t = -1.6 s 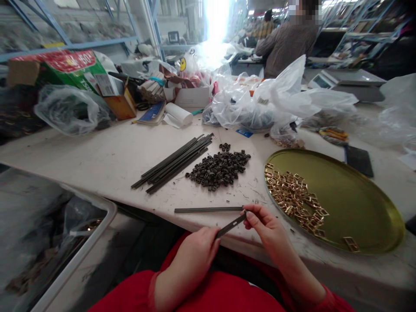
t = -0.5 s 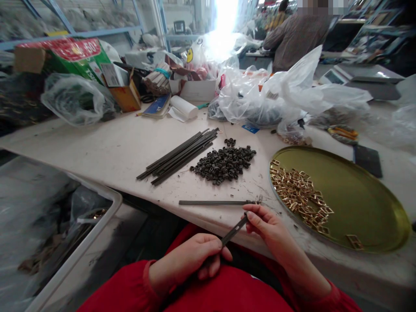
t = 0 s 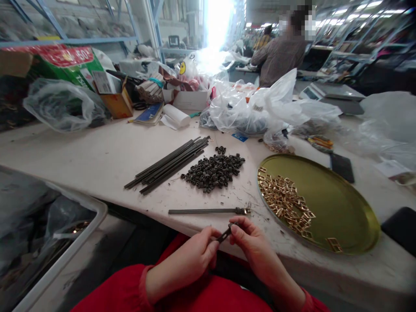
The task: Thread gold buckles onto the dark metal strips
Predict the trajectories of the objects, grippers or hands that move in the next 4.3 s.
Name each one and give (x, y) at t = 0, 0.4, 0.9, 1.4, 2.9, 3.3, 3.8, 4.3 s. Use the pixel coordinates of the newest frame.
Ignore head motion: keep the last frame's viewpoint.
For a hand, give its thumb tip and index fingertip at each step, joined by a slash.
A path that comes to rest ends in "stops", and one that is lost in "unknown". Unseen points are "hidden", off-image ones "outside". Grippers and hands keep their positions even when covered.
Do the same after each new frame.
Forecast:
dark slotted strip: (223, 237) (229, 212) (227, 215) (227, 228) (230, 229) (227, 210) (214, 205) (216, 203)
gold buckle: hidden hidden hidden hidden hidden (250, 205) (219, 211) (220, 212)
left hand: (219, 240)/(224, 242) (226, 216)/(225, 225) (224, 220)/(220, 233) (223, 234)/(218, 249) (225, 233)/(224, 245) (222, 220)/(222, 232) (218, 212)/(214, 224) (216, 211)/(215, 221)
right hand: (229, 228)/(228, 224) (251, 208)/(248, 203) (269, 189)/(267, 191) (266, 190)/(271, 193) (272, 196)/(272, 195) (254, 205)/(254, 205) (222, 214)/(221, 207) (218, 213)/(219, 215)

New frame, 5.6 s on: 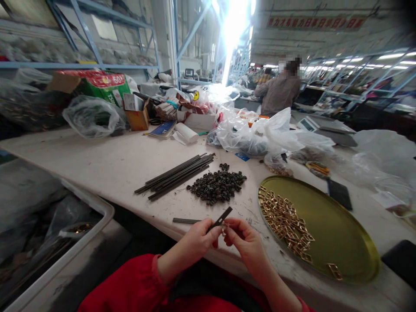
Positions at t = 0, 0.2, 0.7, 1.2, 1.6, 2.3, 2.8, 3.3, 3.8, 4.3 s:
dark slotted strip: (220, 220) (215, 226) (219, 232) (218, 232) (215, 244) (220, 246) (218, 241) (217, 244) (223, 237) (223, 239)
gold buckle: (224, 227) (231, 222) (222, 235) (221, 233) (218, 245) (224, 246) (222, 240) (221, 244) (224, 236) (226, 238)
left hand: (220, 228)/(219, 238) (214, 232)/(214, 241) (223, 235)/(223, 239) (221, 234)/(217, 240) (218, 244)/(214, 249) (224, 247)/(223, 256) (223, 243)/(224, 247) (224, 249)/(222, 253) (223, 242)/(227, 248) (225, 243)/(231, 245)
right hand: (226, 227)/(225, 223) (233, 224)/(232, 217) (223, 229)/(222, 236) (231, 238)/(222, 230) (221, 253)/(220, 251) (230, 248)/(228, 249) (228, 248)/(223, 237) (227, 247)/(223, 240) (227, 240)/(225, 235) (230, 244)/(228, 234)

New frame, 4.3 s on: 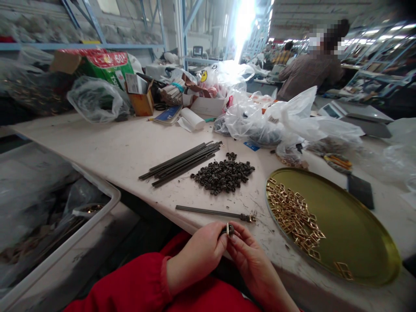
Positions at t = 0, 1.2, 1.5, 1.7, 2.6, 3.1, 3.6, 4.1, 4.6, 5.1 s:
dark slotted strip: (225, 231) (227, 236) (225, 235) (226, 239) (229, 232) (224, 232) (224, 233) (227, 232) (230, 229) (230, 230)
gold buckle: (229, 230) (231, 236) (231, 236) (232, 239) (227, 232) (223, 231) (230, 232) (229, 232) (226, 232) (226, 233)
left hand: (227, 235)/(233, 236) (223, 238)/(224, 238) (219, 241)/(221, 239) (219, 247)/(220, 241) (232, 229)/(226, 239) (228, 237)/(223, 241) (231, 239)/(227, 244) (225, 235)/(224, 242) stops
right hand: (232, 236)/(231, 226) (237, 234)/(238, 232) (242, 228)/(233, 227) (232, 233)/(222, 237) (234, 234)/(231, 228) (229, 237)/(226, 231) (230, 235)/(227, 231) (232, 232)/(228, 227) (233, 228)/(233, 230) (231, 232)/(231, 232)

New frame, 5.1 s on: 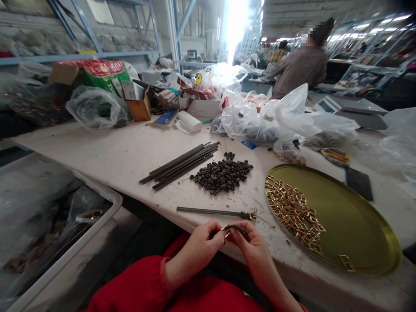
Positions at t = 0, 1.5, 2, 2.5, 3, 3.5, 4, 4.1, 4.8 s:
dark slotted strip: (229, 228) (223, 238) (222, 241) (223, 239) (222, 235) stops
left hand: (225, 233)/(224, 241) (227, 238)/(228, 244) (227, 240)/(226, 250) (224, 241)/(225, 249) (222, 239)/(221, 248) (224, 241)/(225, 247) (224, 243)/(226, 245) (224, 243)/(226, 245) (224, 238)/(225, 240)
right hand: (231, 229)/(231, 230) (229, 234)/(226, 228) (226, 241)/(226, 242) (227, 239)/(230, 242) (228, 239)/(225, 236) (226, 237)/(227, 238) (227, 238)/(232, 240) (227, 238)/(232, 240) (227, 237)/(224, 228)

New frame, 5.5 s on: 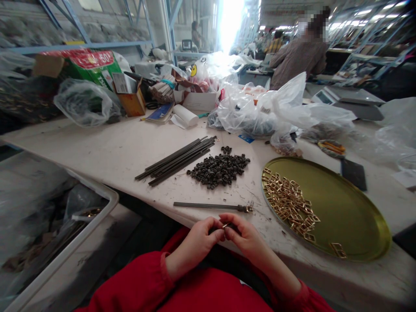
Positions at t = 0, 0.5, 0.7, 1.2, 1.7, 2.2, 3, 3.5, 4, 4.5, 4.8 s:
dark slotted strip: (221, 228) (223, 228) (224, 227) (222, 227) (220, 232) (218, 235) (224, 225) (222, 234) (219, 232) (221, 220) (213, 206)
gold buckle: (226, 226) (225, 231) (224, 226) (227, 225) (227, 231) (222, 233) (226, 224) hidden hidden hidden (220, 207)
left hand: (225, 232)/(225, 235) (227, 229)/(226, 236) (222, 228)/(221, 232) (218, 232)/(217, 230) (214, 236)/(216, 237) (213, 239)/(215, 241) (225, 227)/(223, 228) (228, 234)/(225, 231) (224, 231)/(226, 216) (229, 219)/(230, 225) (222, 207)/(222, 210)
right hand: (224, 229)/(219, 219) (225, 228)/(219, 219) (223, 232)/(220, 221) (226, 230)/(224, 223) (224, 233)/(227, 232) (225, 229)/(221, 230) (230, 215)/(222, 216) (227, 224)/(217, 213) (224, 224)/(218, 206) (225, 211)/(219, 197) (248, 189)/(244, 185)

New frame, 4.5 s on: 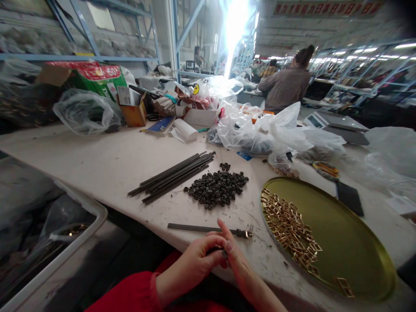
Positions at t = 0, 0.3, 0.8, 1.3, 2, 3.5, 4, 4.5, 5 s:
dark slotted strip: (222, 252) (213, 234) (214, 228) (216, 227) (222, 234) (222, 238) (223, 241) (224, 242) (228, 251)
gold buckle: hidden (221, 235) (218, 228) (219, 230) (226, 235) (225, 239) (227, 240) (228, 241) (239, 248)
small black loop: hidden hidden (246, 186) (244, 189) (237, 236) (227, 238) (225, 243) (226, 246) (232, 250)
left hand: (232, 254)/(233, 260) (223, 235)/(223, 239) (220, 228)/(218, 234) (222, 228)/(220, 235) (226, 240)/(227, 245) (224, 246)/(225, 255) (222, 243)/(230, 247) (226, 238)/(226, 234) (231, 256)/(230, 255)
right hand: (227, 241)/(219, 221) (251, 215)/(245, 209) (248, 188)/(243, 185) (244, 187)/(244, 189) (237, 235)/(236, 229) (227, 243)/(224, 237) (228, 247)/(223, 246) (229, 246)/(225, 232) (237, 250)/(238, 243)

